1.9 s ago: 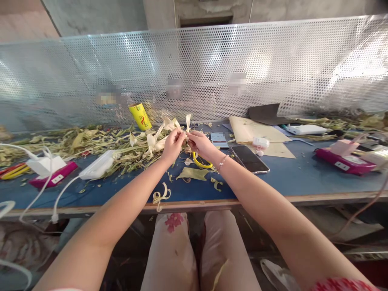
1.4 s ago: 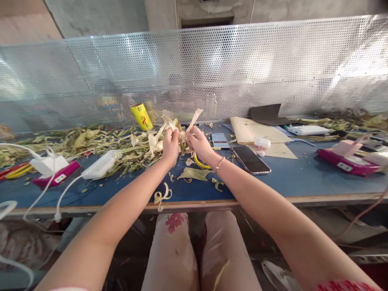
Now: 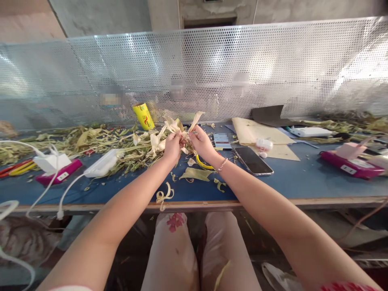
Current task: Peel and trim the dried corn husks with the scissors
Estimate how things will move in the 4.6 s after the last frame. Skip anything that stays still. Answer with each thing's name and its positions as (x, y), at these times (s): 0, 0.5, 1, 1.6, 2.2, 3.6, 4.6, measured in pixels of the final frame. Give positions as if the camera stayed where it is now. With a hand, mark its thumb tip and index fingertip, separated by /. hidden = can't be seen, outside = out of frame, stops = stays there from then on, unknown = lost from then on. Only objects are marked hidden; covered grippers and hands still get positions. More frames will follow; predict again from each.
pale dried corn husk strip: (190, 129) (189, 131) (194, 129) (196, 128) (196, 129) (198, 136) (195, 138)
right hand: (186, 134)/(189, 135) (187, 135)/(188, 136) (192, 129)/(195, 132) (194, 129)/(195, 130) (190, 134)/(193, 134) (198, 139)/(197, 137) (193, 141)/(190, 140)

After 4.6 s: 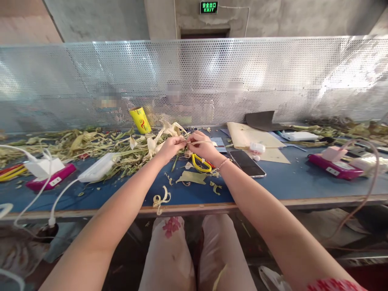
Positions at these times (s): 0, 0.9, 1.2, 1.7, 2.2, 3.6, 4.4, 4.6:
pale dried corn husk strip: (192, 142) (193, 144) (192, 143) (192, 139) (187, 137) stops
left hand: (188, 143)/(187, 146) (189, 147)/(187, 147) (188, 147)/(187, 145) (186, 139)/(185, 144) (183, 138)/(180, 142) (183, 137)/(181, 144) unknown
right hand: (190, 145)/(187, 144) (192, 147)/(192, 146) (191, 146)/(191, 145) (190, 144)/(190, 140) (186, 145)/(188, 143) (188, 139)/(190, 142) stops

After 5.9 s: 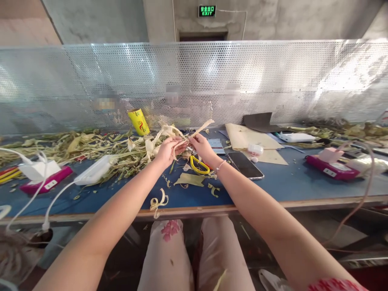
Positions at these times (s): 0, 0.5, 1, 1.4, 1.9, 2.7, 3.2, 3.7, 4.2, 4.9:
pale dried corn husk strip: (190, 137) (185, 140) (182, 142) (181, 145) (179, 143) (182, 142) (183, 141) (181, 141) (183, 140) (183, 138)
left hand: (180, 142)/(181, 140) (186, 143)/(187, 144) (186, 147)/(182, 149) (183, 145)/(181, 147) (181, 145)/(178, 147) (184, 145)/(184, 149) (188, 145)/(184, 151) (185, 144)/(181, 150) (186, 147)/(184, 152) (187, 146)/(185, 152)
right hand: (188, 138)/(190, 141) (185, 140)/(189, 146) (184, 146)/(185, 145) (184, 152)/(181, 140) (180, 151)/(178, 144) (185, 147)/(184, 150) (187, 145)/(189, 150) (188, 145)/(189, 144) (193, 135)/(196, 132) (184, 145)/(184, 146)

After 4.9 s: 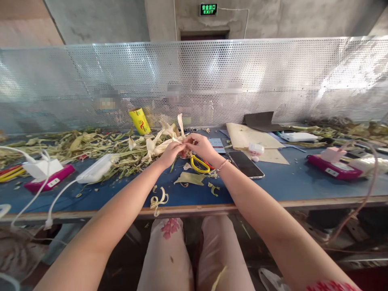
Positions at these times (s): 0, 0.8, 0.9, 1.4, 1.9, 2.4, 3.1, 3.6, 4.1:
left hand: (187, 145)/(185, 151) (187, 141)/(184, 152) (186, 140)/(185, 149) (187, 145)/(183, 149) (182, 139)/(182, 144) (187, 145)/(182, 140) (188, 141)/(184, 142) stops
right hand: (184, 144)/(184, 145) (188, 134)/(187, 141) (187, 135)/(188, 143) (182, 142)/(188, 148) (186, 139)/(188, 143) (189, 140)/(189, 139) (191, 140)/(189, 139) (192, 140)/(190, 142) (194, 143)/(191, 144)

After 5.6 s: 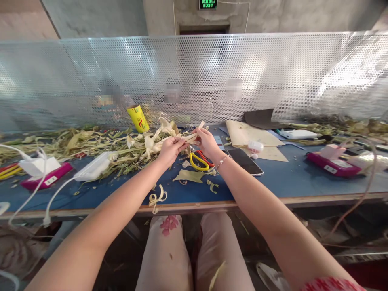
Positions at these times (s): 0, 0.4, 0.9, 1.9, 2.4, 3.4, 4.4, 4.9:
left hand: (187, 139)/(182, 141) (186, 141)/(183, 141) (186, 141)/(183, 142) (192, 142)/(187, 144) (193, 142)/(188, 144) (191, 141)/(186, 143) (193, 143)/(187, 145) (194, 142)/(192, 144)
right hand: (196, 126)/(194, 134) (190, 130)/(190, 138) (194, 125)/(189, 136) (195, 129)/(197, 138) (195, 129)/(198, 137) (195, 129)/(196, 137) (206, 123)/(203, 131) (208, 124)/(204, 131)

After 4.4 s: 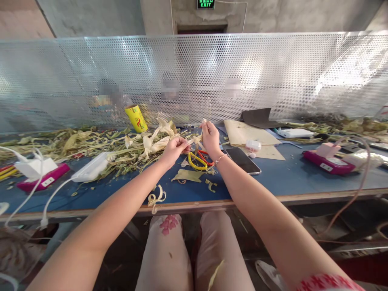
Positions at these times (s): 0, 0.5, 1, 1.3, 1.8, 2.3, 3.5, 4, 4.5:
pale dried corn husk strip: (194, 140) (194, 138) (190, 140) (192, 140) (185, 140) (179, 140) (177, 143) (178, 145) (181, 148)
left hand: (191, 143)/(186, 145) (192, 142)/(190, 144) (191, 143)/(185, 146) (195, 150)/(189, 146) unknown
right hand: (204, 123)/(201, 130) (206, 123)/(202, 131) (197, 127)/(196, 132) (200, 126)/(197, 131) (192, 129)/(190, 135) (185, 135)/(183, 138) (187, 131)/(185, 137) (190, 134)/(187, 141) (190, 135)/(189, 141)

